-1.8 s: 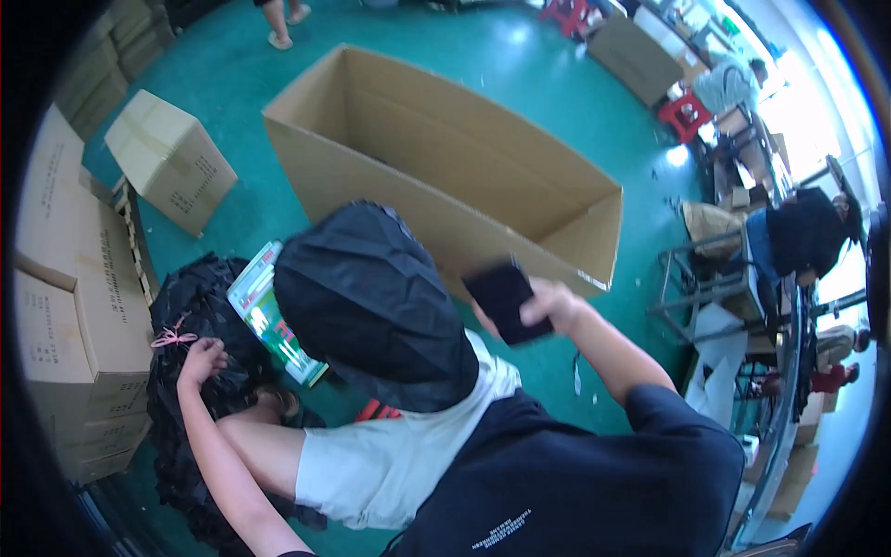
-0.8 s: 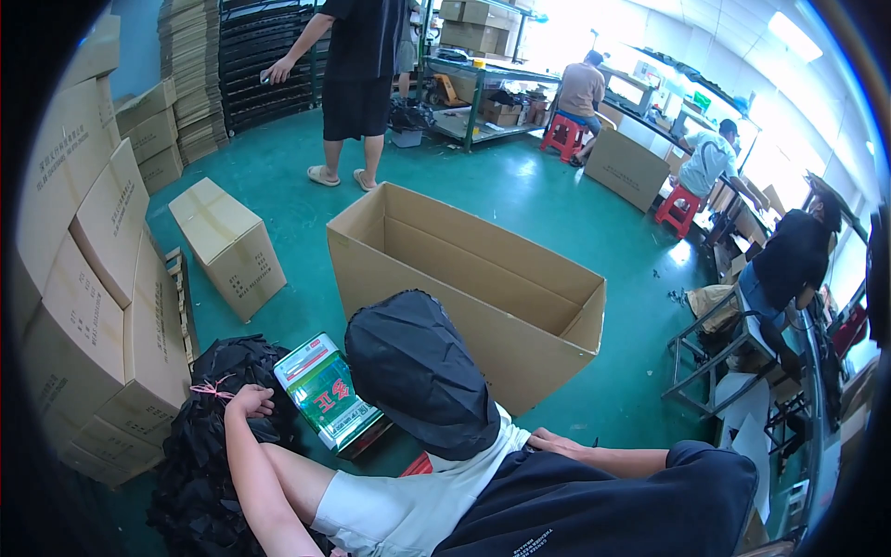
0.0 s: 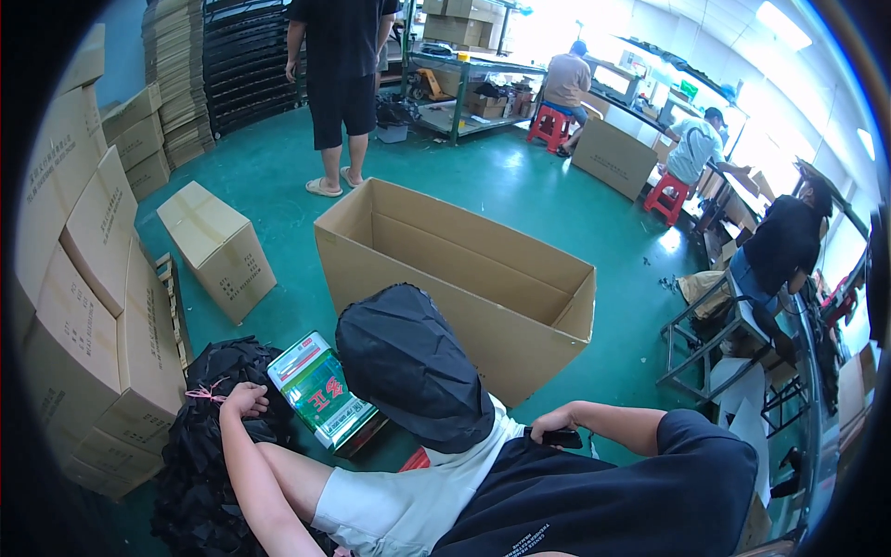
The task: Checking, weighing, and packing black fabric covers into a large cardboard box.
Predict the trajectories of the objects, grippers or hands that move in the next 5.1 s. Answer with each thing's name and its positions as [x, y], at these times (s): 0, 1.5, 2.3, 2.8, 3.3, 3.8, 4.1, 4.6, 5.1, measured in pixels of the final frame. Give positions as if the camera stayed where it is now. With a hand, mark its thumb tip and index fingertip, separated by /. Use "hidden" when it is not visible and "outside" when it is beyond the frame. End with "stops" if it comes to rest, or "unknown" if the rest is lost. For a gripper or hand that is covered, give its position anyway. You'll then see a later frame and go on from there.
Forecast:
black smartphone: [560, 439] [527, 428] [526, 431] hidden hidden hidden hidden hidden hidden
stack of black fabric covers: [414, 368] [414, 368] [414, 368] [414, 368] [414, 368] [403, 358] stops
single black fabric cover: hidden hidden hidden hidden hidden hidden hidden [172, 441] [195, 285]
left hand: [265, 387]/[265, 393] [266, 389]/[265, 393] [265, 392]/[264, 396] [272, 372]/[269, 384] [239, 411]/[238, 419] [243, 468]/[230, 472] [211, 470]/[188, 476] [163, 447]/[168, 454] [164, 271]/[175, 304]
right hand: [538, 444]/[540, 448] [519, 435]/[519, 433] [534, 440]/[517, 433] [515, 428]/[513, 419] [491, 366]/[481, 334] [458, 402]/[455, 354] unknown

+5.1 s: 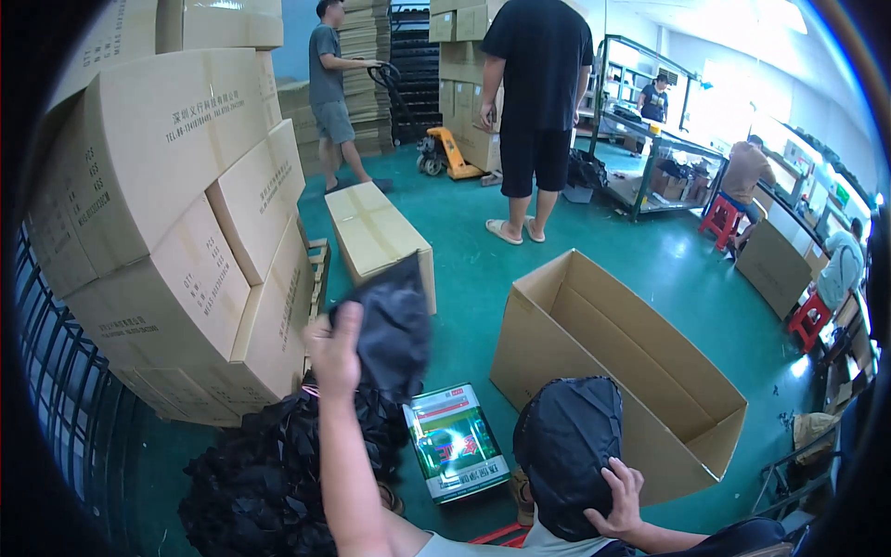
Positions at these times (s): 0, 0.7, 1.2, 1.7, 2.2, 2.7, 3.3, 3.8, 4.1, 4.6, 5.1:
stack of black fabric covers: [571, 453] [569, 478] stops
single black fabric cover: [388, 327] [497, 450] [593, 448] [591, 392] [501, 368] [472, 388] [465, 406] [477, 399] [477, 396] [605, 425] [617, 471]
left hand: [352, 298]/[354, 336] [593, 491]/[571, 485] [580, 450]/[587, 397] [547, 364]/[556, 353] [458, 308]/[476, 309] [464, 335]/[468, 344] [460, 350]/[459, 363] [445, 347]/[445, 343] [441, 337]/[437, 344] [555, 379]/[574, 399] [582, 477]/[555, 490]
right hand: [593, 508]/[610, 471] [596, 411]/[553, 426] [618, 409]/[602, 380] [639, 344]/[642, 335] [564, 349]/[567, 339] [498, 343]/[490, 333] [482, 351]/[475, 358] [516, 321]/[499, 326] [536, 321]/[521, 326] [694, 356]/[680, 363] [670, 417]/[662, 424]

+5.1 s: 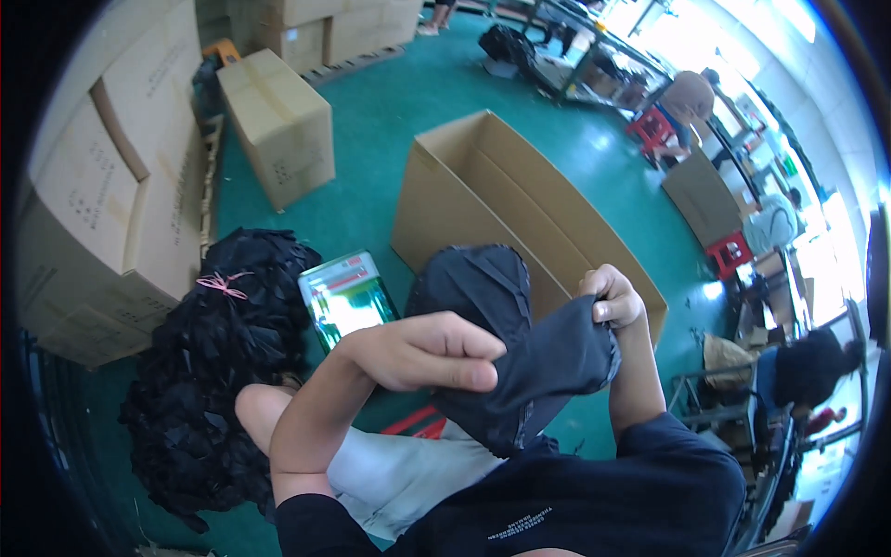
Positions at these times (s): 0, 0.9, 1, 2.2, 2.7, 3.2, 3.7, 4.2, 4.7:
stack of black fabric covers: [471, 292] [471, 292] [471, 292] [502, 351] [487, 356] [440, 380] [441, 371] [462, 342] [482, 340]
single black fabric cover: [540, 369] [471, 318] [472, 320] [472, 327] [467, 331] hidden hidden hidden hidden
left hand: [499, 378]/[467, 392] [415, 233]/[420, 249] [415, 237]/[418, 254] [398, 295]/[392, 286] [399, 299]/[394, 292] [427, 290]/[414, 279] [446, 300]/[433, 300] [419, 327]/[400, 323] [409, 330]/[394, 322]
right hand: [599, 312]/[588, 318] [509, 239]/[507, 246] [508, 245]/[507, 253] [527, 297]/[520, 301] [532, 330]/[526, 320] [551, 314]/[535, 319] [555, 321]/[539, 322] [531, 348]/[514, 348] [523, 349]/[507, 349]

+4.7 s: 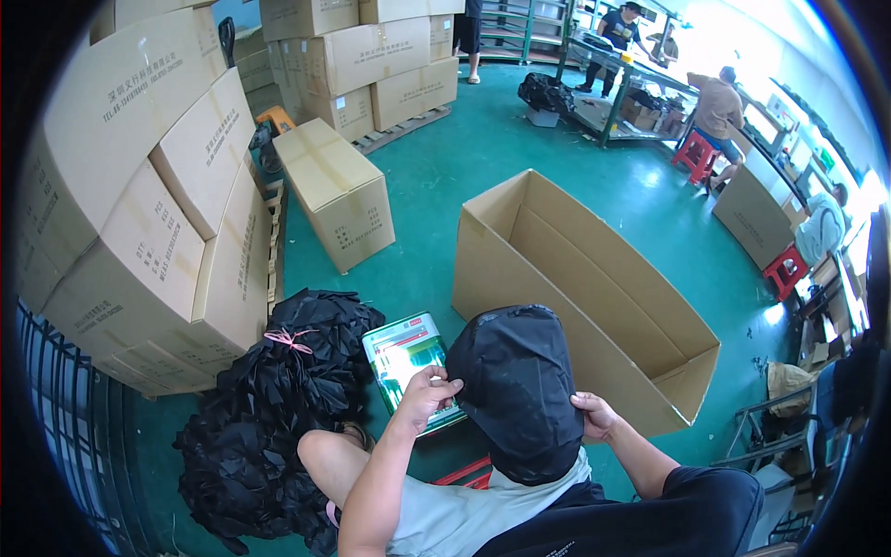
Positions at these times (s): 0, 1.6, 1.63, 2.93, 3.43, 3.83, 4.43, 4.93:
stack of black fabric covers: [515, 393] [516, 392] [516, 392] [405, 366] [401, 360] [405, 353] [406, 339] [406, 338]
left hand: [460, 384]/[446, 376] [446, 357]/[467, 361] [447, 357]/[467, 360] [369, 366]/[374, 363] [366, 368]/[372, 362] [367, 362]/[374, 356] [371, 359]/[367, 332] [379, 355]/[377, 328]
right hand: [573, 397]/[557, 398] [550, 341]/[533, 354] [548, 342]/[532, 355] [414, 341]/[422, 338] [420, 341]/[424, 332] [427, 338]/[430, 327] [446, 330]/[432, 326] [447, 330]/[432, 330]

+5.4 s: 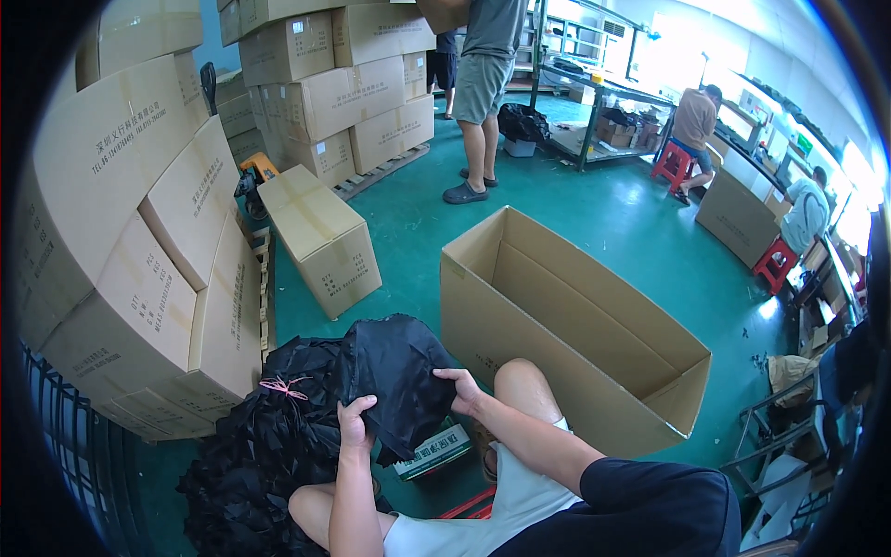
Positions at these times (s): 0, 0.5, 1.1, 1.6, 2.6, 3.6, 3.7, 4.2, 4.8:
stack of black fabric covers: [395, 383] [395, 383] [396, 385] [396, 386] [365, 417] [376, 409] [377, 409] [384, 451] [396, 463]
left hand: [372, 401]/[368, 375] [370, 400]/[369, 375] [371, 400]/[370, 375] [372, 398]/[369, 373] [335, 413]/[349, 385] [352, 403]/[353, 383] [354, 405]/[356, 384] [363, 451]/[368, 430] [368, 461]/[381, 445]
right hand: [435, 372]/[421, 372] [435, 372]/[420, 373] [435, 374]/[420, 374] [434, 373]/[420, 374] [545, 337]/[552, 318] [524, 345]/[533, 341] [523, 344]/[533, 340] [518, 344]/[525, 340] [518, 338]/[522, 335]

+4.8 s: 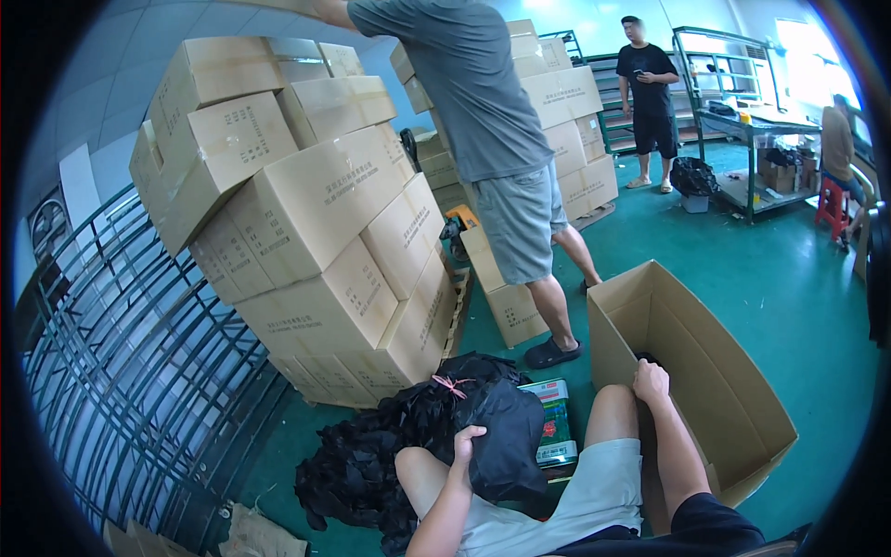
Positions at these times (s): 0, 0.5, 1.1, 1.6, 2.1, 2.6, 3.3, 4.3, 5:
stack of black fabric covers: [501, 441] [489, 443] [485, 448] [485, 449] [486, 453] [483, 450] [506, 449] [736, 363] [675, 355]
large open cardboard box: [682, 376] [675, 377] [671, 381] [672, 379] [669, 380] [662, 380] [650, 358] stops
left hand: [481, 431]/[497, 426] [475, 437]/[493, 427] [471, 444]/[484, 430] [467, 447]/[483, 431] [468, 451]/[477, 434] [465, 452]/[481, 434] [469, 460]/[500, 429] [510, 407]/[537, 406] [474, 424]/[493, 423]
right hand: [638, 375]/[643, 372] [639, 376]/[645, 374] [641, 378]/[648, 376] [640, 376]/[647, 374] [639, 379]/[646, 376] [637, 379]/[646, 374] [560, 438]/[537, 429] [793, 351]/[780, 333] [685, 339]/[684, 338]

